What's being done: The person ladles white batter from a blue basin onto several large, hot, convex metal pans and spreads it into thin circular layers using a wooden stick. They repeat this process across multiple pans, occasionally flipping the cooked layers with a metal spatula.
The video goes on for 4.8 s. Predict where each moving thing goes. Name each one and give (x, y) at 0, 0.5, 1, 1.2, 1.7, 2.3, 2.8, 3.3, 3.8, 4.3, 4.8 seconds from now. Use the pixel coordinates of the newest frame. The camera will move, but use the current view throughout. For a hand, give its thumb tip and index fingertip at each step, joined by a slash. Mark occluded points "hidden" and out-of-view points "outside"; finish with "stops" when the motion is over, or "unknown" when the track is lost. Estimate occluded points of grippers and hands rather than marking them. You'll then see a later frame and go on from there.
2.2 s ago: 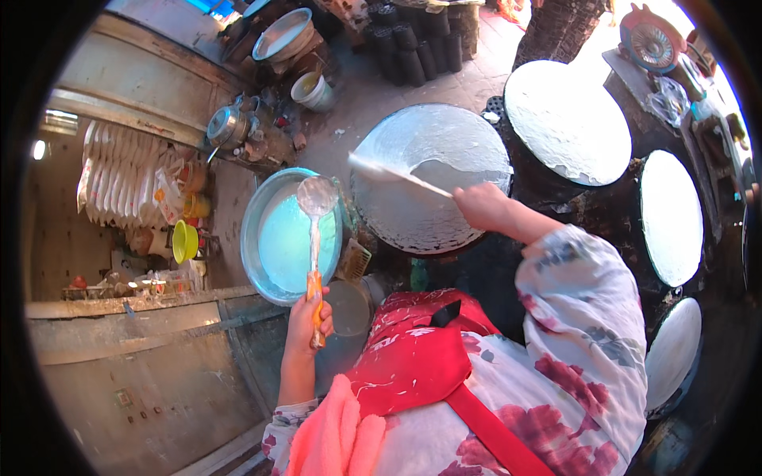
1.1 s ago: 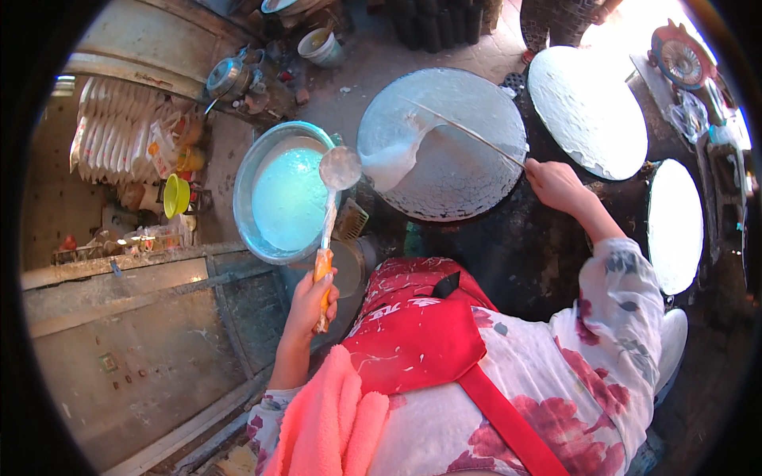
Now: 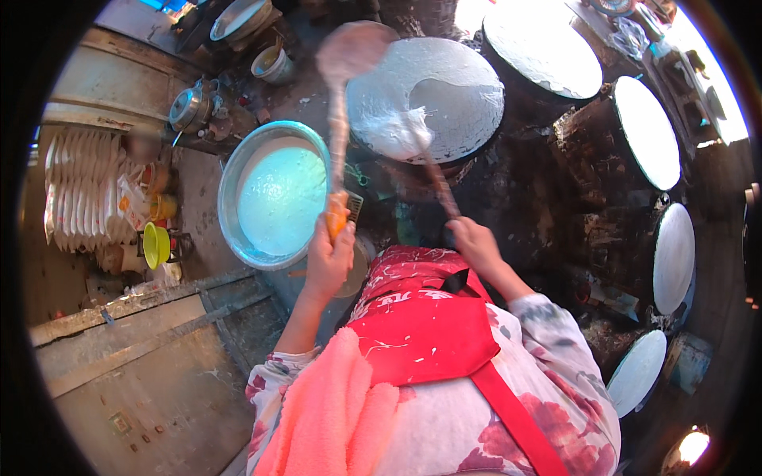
metal ladle with orange handle: (338, 143) (313, 197) (338, 193) (350, 190) (367, 192) (385, 196) (380, 188) (384, 183) (368, 182) (376, 155) (361, 161)
long flat wooden spreading stick: (433, 170) (427, 166) (425, 167) (462, 145) (473, 140) (466, 69) (492, 107) (447, 103) (461, 80) (433, 132) (400, 148)
left hand: (349, 225)/(346, 215) (318, 241)/(328, 240) (339, 231)/(350, 234) (352, 228)/(362, 232) (370, 231)/(382, 234) (389, 241)/(401, 242) (381, 232)/(395, 232) (380, 223)/(394, 226) (372, 222)/(380, 222) (377, 192)/(380, 197) (358, 191)/(368, 195)
right hand: (456, 224)/(453, 225) (439, 220)/(439, 222) (464, 215)/(467, 219) (484, 199)/(485, 202) (509, 185)/(508, 189) (502, 103)/(504, 109) (510, 158)/(511, 161) (488, 152)/(486, 152) (498, 125)/(497, 127) (462, 191)/(465, 193) (415, 191)/(419, 193)

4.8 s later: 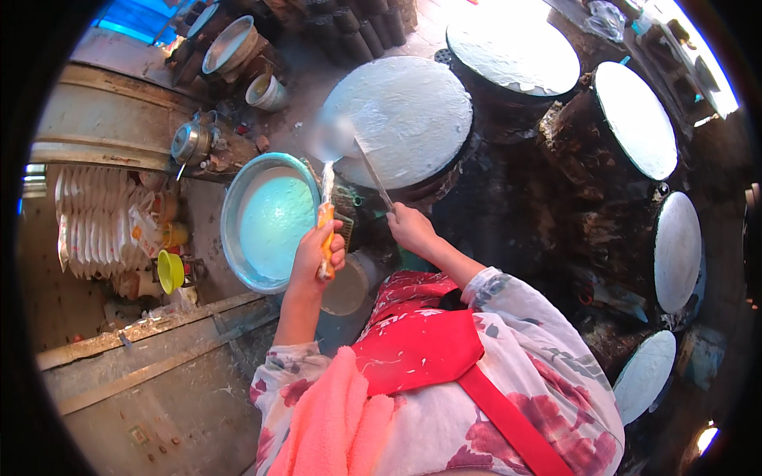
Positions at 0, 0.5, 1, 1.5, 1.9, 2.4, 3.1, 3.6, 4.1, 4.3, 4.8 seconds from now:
metal ladle with orange handle: (327, 194) (271, 221) (257, 267) (277, 253) (412, 179) (440, 171) (393, 236) (312, 255) (258, 279) (260, 262) (285, 225)
long flat wooden spreading stick: (373, 173) (414, 104) (402, 153) (383, 213) (487, 158) (482, 160) (424, 216) (468, 158) (421, 167) (417, 151) (434, 166)
left hand: (327, 223)/(338, 225) (267, 250)/(281, 244) (253, 290)/(263, 285) (273, 284)/(289, 279) (402, 219)/(413, 219) (450, 220)/(445, 219) (408, 276)/(415, 271) (318, 287)/(335, 278) (276, 295)/(289, 290) (279, 283)/(289, 281) (293, 241)/(299, 245)
right hand: (390, 214)/(396, 215) (436, 153)/(439, 151) (442, 204)/(448, 205) (435, 252)/(442, 251) (499, 221)/(500, 223) (499, 219)/(498, 222) (460, 270)/(460, 271) (488, 218)/(494, 220) (462, 217)/(469, 216) (450, 218)/(456, 219) (456, 238)/(463, 242)

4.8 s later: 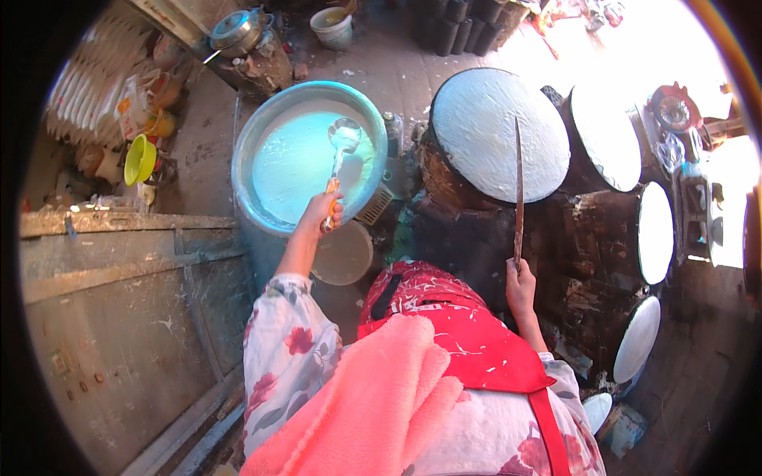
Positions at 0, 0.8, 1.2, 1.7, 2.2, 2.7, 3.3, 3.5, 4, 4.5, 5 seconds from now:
metal ladle with orange handle: (336, 169) (358, 180) (256, 168) (307, 148) (592, 167) (668, 336) (637, 361) (643, 350) (657, 317) (658, 305) (664, 295)
long flat wooden spreading stick: (519, 193) (500, 178) (482, 172) (523, 194) (589, 255) (614, 353) (607, 372) (621, 367) (621, 375) (632, 356) (639, 345)
left hand: (339, 191)/(340, 198) (336, 211)/(354, 216) (258, 207)/(274, 206) (308, 173)/(317, 180) (566, 173)/(570, 190) (666, 326)/(658, 337) (627, 351)/(632, 347) (633, 338)/(641, 336) (645, 306)/(653, 305) (647, 294)/(653, 292) (654, 288)/(656, 281)
right hand: (511, 262)/(511, 266) (500, 254)/(500, 258) (487, 246)/(487, 250) (508, 261)/(505, 263) (554, 294)/(548, 297) (587, 357)/(578, 354) (598, 363)/(591, 361) (606, 357)/(600, 358) (610, 362)/(604, 364) (613, 356)/(609, 357) (617, 357)/(614, 357)

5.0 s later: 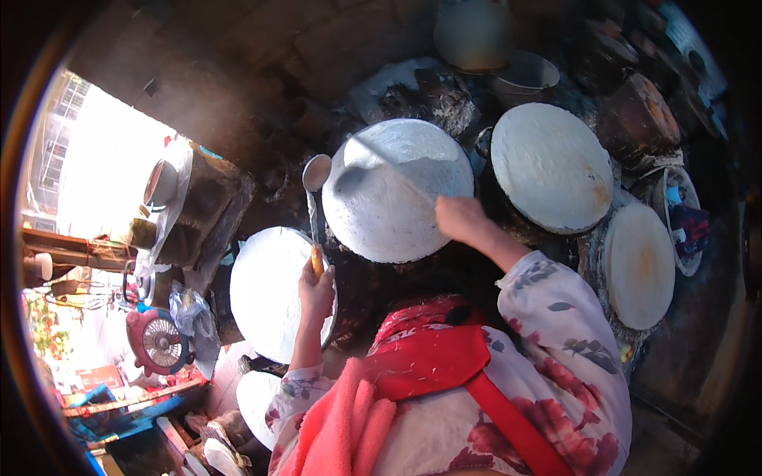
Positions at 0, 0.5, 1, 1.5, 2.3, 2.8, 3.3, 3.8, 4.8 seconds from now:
metal ladle with orange handle: (314, 221) (302, 221) (309, 261) (317, 282) (355, 300) (384, 296) (335, 301) (338, 312) (357, 297)
long flat wooden spreading stick: (399, 174) (418, 140) (383, 177) (383, 204) (415, 208) (461, 238) (393, 257) (456, 228) (461, 184)
left hand: (329, 267)/(317, 255) (339, 279)/(334, 268) (332, 299)/(332, 290) (339, 315)/(342, 308) (385, 337)/(376, 330) (400, 361)/(378, 339) (358, 347)/(353, 329) (351, 350)/(356, 336) (368, 339)/(373, 325)
right hand: (445, 209)/(447, 207) (455, 182)/(456, 181) (445, 196)/(444, 195) (449, 202)/(449, 201) (482, 201)/(484, 199) (505, 257)/(514, 258) (435, 295)/(439, 298) (475, 285)/(476, 290) (490, 220)/(495, 223)

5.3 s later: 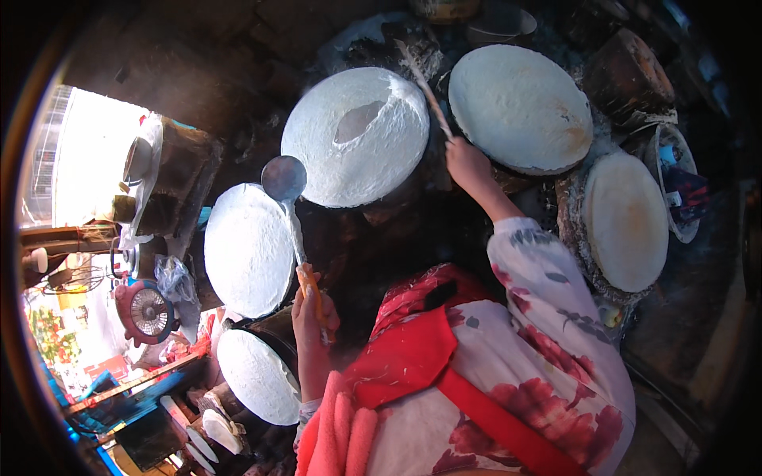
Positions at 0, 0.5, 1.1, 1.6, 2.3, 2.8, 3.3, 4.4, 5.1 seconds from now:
metal ladle with orange handle: (298, 244) (309, 229) (310, 231) (301, 215) (279, 227) (257, 227) (261, 244) (234, 257) (225, 322)
long flat wooden spreading stick: (427, 93) (400, 140) (407, 103) (367, 159) (305, 170) (377, 130) (375, 165) (384, 199) (369, 189)
left hand: (307, 286)/(317, 275) (310, 270)/(323, 258) (315, 268)/(325, 261) (312, 251)/(316, 248) (288, 259)/(298, 249) (261, 260)/(275, 245) (288, 283)/(291, 271) (233, 291)/(247, 269) (233, 351)/(240, 332)
right hand: (437, 152)/(439, 153) (431, 188)/(436, 189) (436, 146)/(443, 149) (427, 192)/(434, 192) (350, 226)/(360, 225) (418, 176)/(421, 175) (413, 198)/(423, 198) (410, 229)/(421, 227) (415, 232)/(431, 231)

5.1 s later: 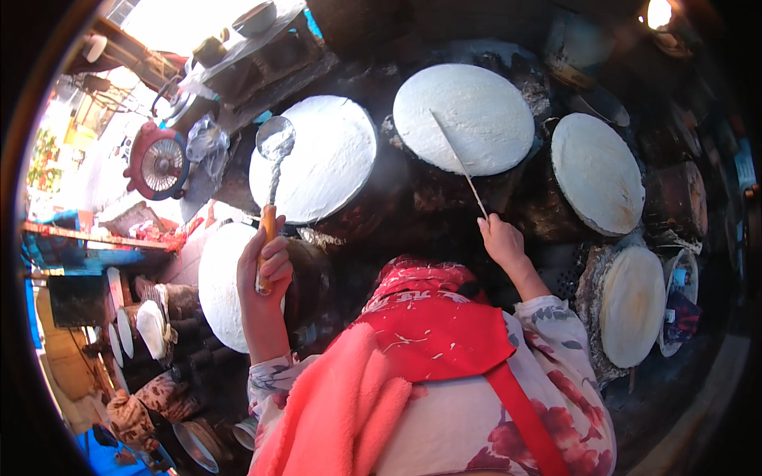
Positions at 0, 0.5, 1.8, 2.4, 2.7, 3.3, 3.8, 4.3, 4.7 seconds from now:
metal ladle with orange handle: (273, 196) (245, 253) (230, 279) (389, 212) (441, 193) (444, 225) (416, 247) (390, 252) (390, 248)
long flat wooden spreading stick: (460, 164) (423, 174) (355, 43) (739, 291) (648, 247) (596, 196) (523, 118) (511, 116) (591, 95)
thin round white pancake: (314, 159) (314, 159) (295, 152) (694, 289) (653, 321) (631, 306) stops
left hand: (259, 232)/(281, 215) (241, 285)/(258, 269) (233, 311)/(246, 296) (354, 248)/(382, 240) (404, 224)/(432, 219) (413, 261)/(440, 255) (393, 290)/(418, 279) (368, 296)/(392, 284) (366, 296)/(392, 282)
right hand: (480, 219)/(490, 227) (462, 218)/(477, 219) (343, 116)/(348, 118) (722, 294)/(722, 289) (646, 300)/(649, 298) (609, 255)/(614, 250) (542, 161)/(552, 157) (537, 150)/(545, 148) (599, 159)/(598, 158)

